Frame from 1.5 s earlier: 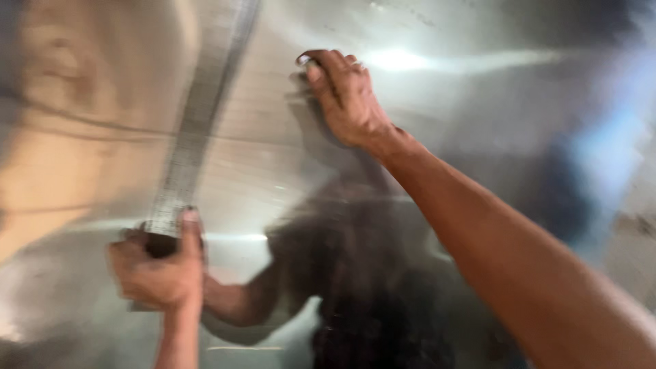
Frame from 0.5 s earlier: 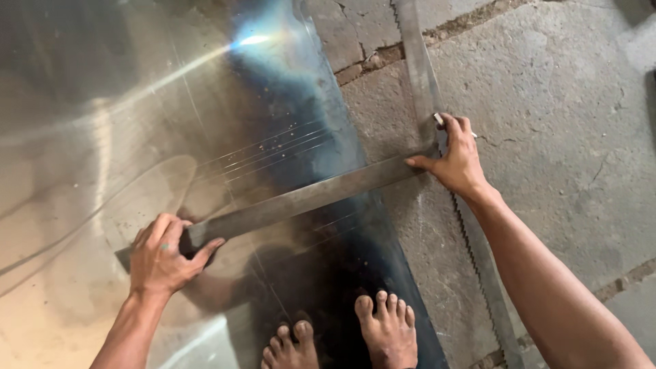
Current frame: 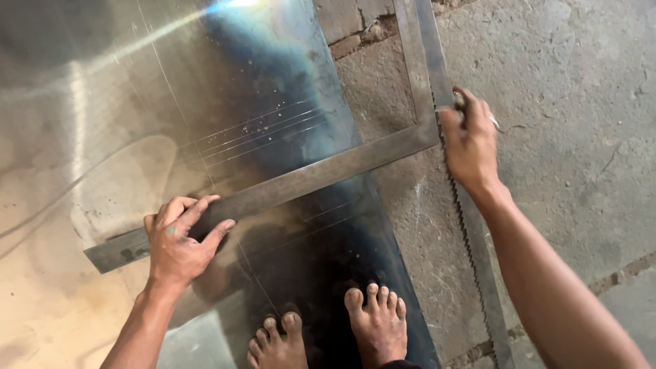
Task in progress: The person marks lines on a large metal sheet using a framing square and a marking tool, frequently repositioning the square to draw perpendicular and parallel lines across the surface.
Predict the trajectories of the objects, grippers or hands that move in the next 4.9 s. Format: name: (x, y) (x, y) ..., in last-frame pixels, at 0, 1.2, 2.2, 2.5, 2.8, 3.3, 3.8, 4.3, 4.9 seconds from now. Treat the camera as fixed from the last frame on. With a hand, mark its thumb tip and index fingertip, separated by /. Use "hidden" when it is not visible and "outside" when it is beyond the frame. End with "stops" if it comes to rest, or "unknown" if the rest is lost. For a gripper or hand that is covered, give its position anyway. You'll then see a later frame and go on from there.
steel framing square: (313, 177) (321, 173) (322, 176) (325, 176) (324, 180) (281, 133) (285, 135) (289, 138) (294, 132)
small marking tool: (478, 111) (376, 255) (341, 199) (340, 195) (346, 293) (341, 256) (345, 147) (343, 136) (327, 142)
left hand: (231, 227)/(216, 201) (237, 225)/(223, 204) (242, 222)/(226, 201) (243, 219)/(227, 199) (244, 221)/(226, 200) (204, 178)/(187, 157) (210, 181)/(191, 159) (212, 186)/(195, 165) (215, 180)/(198, 159)
right hand: (443, 123)/(456, 99) (369, 244)/(368, 239) (335, 203)/(332, 193) (332, 200)/(331, 189) (345, 295)/(343, 287) (341, 260)/(337, 251) (346, 156)/(343, 148) (340, 154)/(342, 151) (322, 148)/(322, 139)

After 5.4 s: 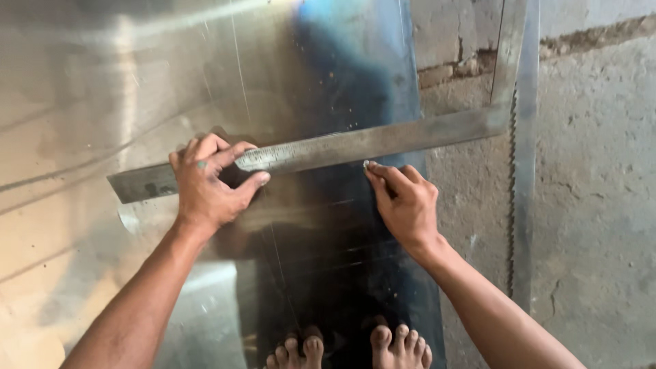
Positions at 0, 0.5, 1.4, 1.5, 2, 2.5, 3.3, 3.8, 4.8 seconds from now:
steel framing square: (357, 145) (368, 145) (254, 250) (260, 245) (258, 246) (263, 243) (266, 239) stops
small marking tool: (375, 168) (381, 234) (396, 223) (403, 220) (400, 221) (401, 220) (391, 145) (395, 208) (410, 217)
left hand: (269, 180)/(254, 154) (269, 182)/(258, 157) (225, 271)/(199, 240) (230, 268)/(206, 240) (231, 264)/(209, 236) (238, 264)/(214, 231) (376, 221)/(373, 142) (259, 260)/(238, 222) (239, 255)/(219, 229)
right hand: (372, 176)/(372, 168) (374, 230)/(376, 220) (347, 250)/(351, 217) (353, 247)/(357, 216) (353, 246)/(358, 215) (360, 243)/(366, 209) (395, 185)/(392, 152) (354, 239)/(353, 205) (357, 240)/(366, 208)

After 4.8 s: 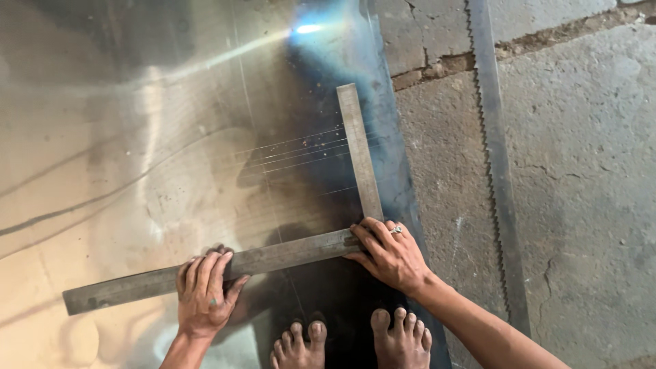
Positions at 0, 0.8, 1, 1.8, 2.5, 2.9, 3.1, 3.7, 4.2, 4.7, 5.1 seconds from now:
steel framing square: (264, 259) (263, 254) (269, 257) (261, 255) (265, 252) (270, 251) (274, 251) (261, 265) (271, 266) (266, 254) (351, 209)
small marking tool: (395, 231) (385, 181) (369, 130) (396, 226) (397, 221) (399, 221) (400, 222) (383, 185) (390, 211) (393, 222) (484, 181)
left hand: (246, 277)/(226, 255) (364, 223)/(354, 157) (365, 232)/(355, 163) (238, 275)/(218, 251) (243, 274)/(222, 251) (247, 271)/(227, 248) (248, 272)/(228, 247) (364, 223)/(357, 159) (374, 232)/(358, 157) (197, 285)/(171, 260) (278, 247)/(257, 222)
right hand: (349, 256)/(354, 226) (386, 204)/(384, 173) (378, 165)/(372, 135) (351, 248)/(353, 219) (353, 246)/(357, 216) (355, 245)/(359, 216) (357, 247)/(361, 218) (387, 211)/(387, 179) (394, 213)/(383, 190) (347, 252)/(349, 221) (426, 213)/(431, 180)

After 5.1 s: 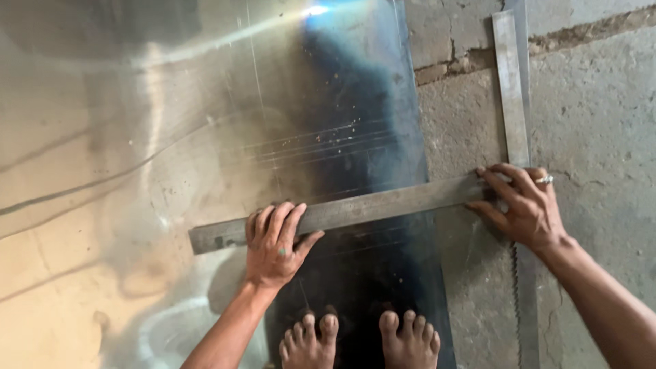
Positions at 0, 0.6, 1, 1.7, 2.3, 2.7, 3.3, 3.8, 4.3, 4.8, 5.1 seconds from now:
steel framing square: (400, 201) (397, 203) (401, 207) (407, 215) (370, 168) (401, 213) (437, 243) (436, 146) (404, 185) (389, 190) (396, 187)
small marking tool: (542, 180) (535, 186) (429, 174) (495, 175) (486, 130) (521, 184) (553, 194) (543, 175) (530, 152) (485, 209) (383, 253)
left hand: (320, 237)/(300, 209) (318, 234)/(297, 208) (320, 240)/(301, 213) (318, 236)/(296, 207) (233, 167)/(229, 179) (264, 234)/(262, 246) (314, 277)/(316, 294) (304, 209)/(309, 223) (295, 191)/(287, 207) stops
right hand: (473, 210)/(482, 176) (468, 205)/(479, 172) (410, 199)/(392, 197) (494, 215)/(467, 186) (427, 164)/(437, 136) (455, 215)/(463, 180) (494, 237)/(498, 198) (505, 126)/(513, 97) (458, 172)/(481, 144) (451, 197)/(452, 175) (382, 258)/(380, 237)

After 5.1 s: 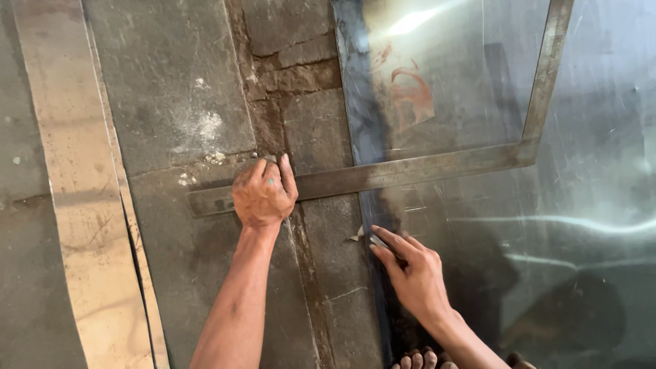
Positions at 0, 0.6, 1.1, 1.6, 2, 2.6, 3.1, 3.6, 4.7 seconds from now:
steel framing square: (405, 171) (409, 162) (408, 164) (408, 166) (408, 162) (401, 171) (413, 198) (411, 197) (412, 191)
small marking tool: (380, 242) (385, 191) (403, 191) (406, 236) (423, 182) (405, 253) (511, 195) (503, 191) (383, 218)
left hand: (286, 156)/(277, 176) (285, 152)/(278, 172) (284, 155)/(278, 176) (284, 158)/(278, 176) (282, 156)/(277, 177) (277, 159)/(271, 181) (281, 181)/(274, 204) stops
right hand: (378, 247)/(379, 224) (382, 193)/(383, 187) (401, 196)/(402, 185) (406, 222)/(406, 219) (420, 184)/(422, 175) (411, 261)/(422, 245) (437, 206)/(466, 173) (438, 206)/(461, 173) (382, 238)/(384, 233)

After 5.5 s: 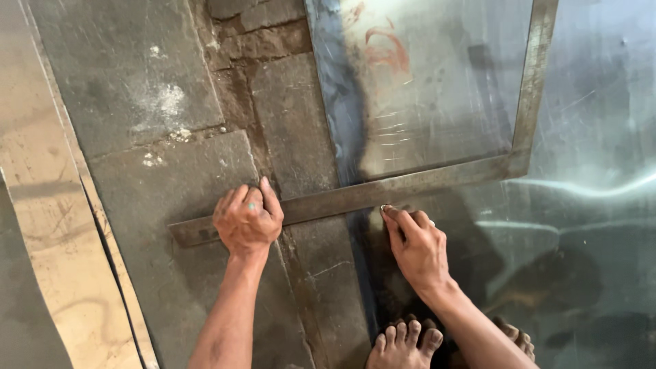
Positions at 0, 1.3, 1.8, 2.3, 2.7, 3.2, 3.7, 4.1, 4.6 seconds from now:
steel framing square: (395, 189) (390, 194) (340, 255) (278, 274) (274, 269) (275, 267) (291, 252) (303, 261) (266, 268)
small marking tool: (390, 212) (407, 223) (488, 217) (421, 249) (418, 243) (417, 237) (429, 173) (430, 188) (389, 223)
left hand: (266, 180)/(260, 206) (260, 188)/(255, 214) (221, 244)/(216, 253) (252, 294)/(232, 265) (250, 289)/(231, 263) (255, 287)/(232, 257) (403, 202)/(399, 124) (413, 212)/(399, 131) (245, 279)/(219, 250)
right hand: (386, 217)/(388, 210) (404, 236)/(411, 227) (422, 254)/(429, 206) (371, 275)/(377, 243) (367, 268)/(374, 237) (370, 262)/(376, 228) (431, 197)/(432, 167) (437, 203)/(425, 172) (397, 235)/(396, 215)

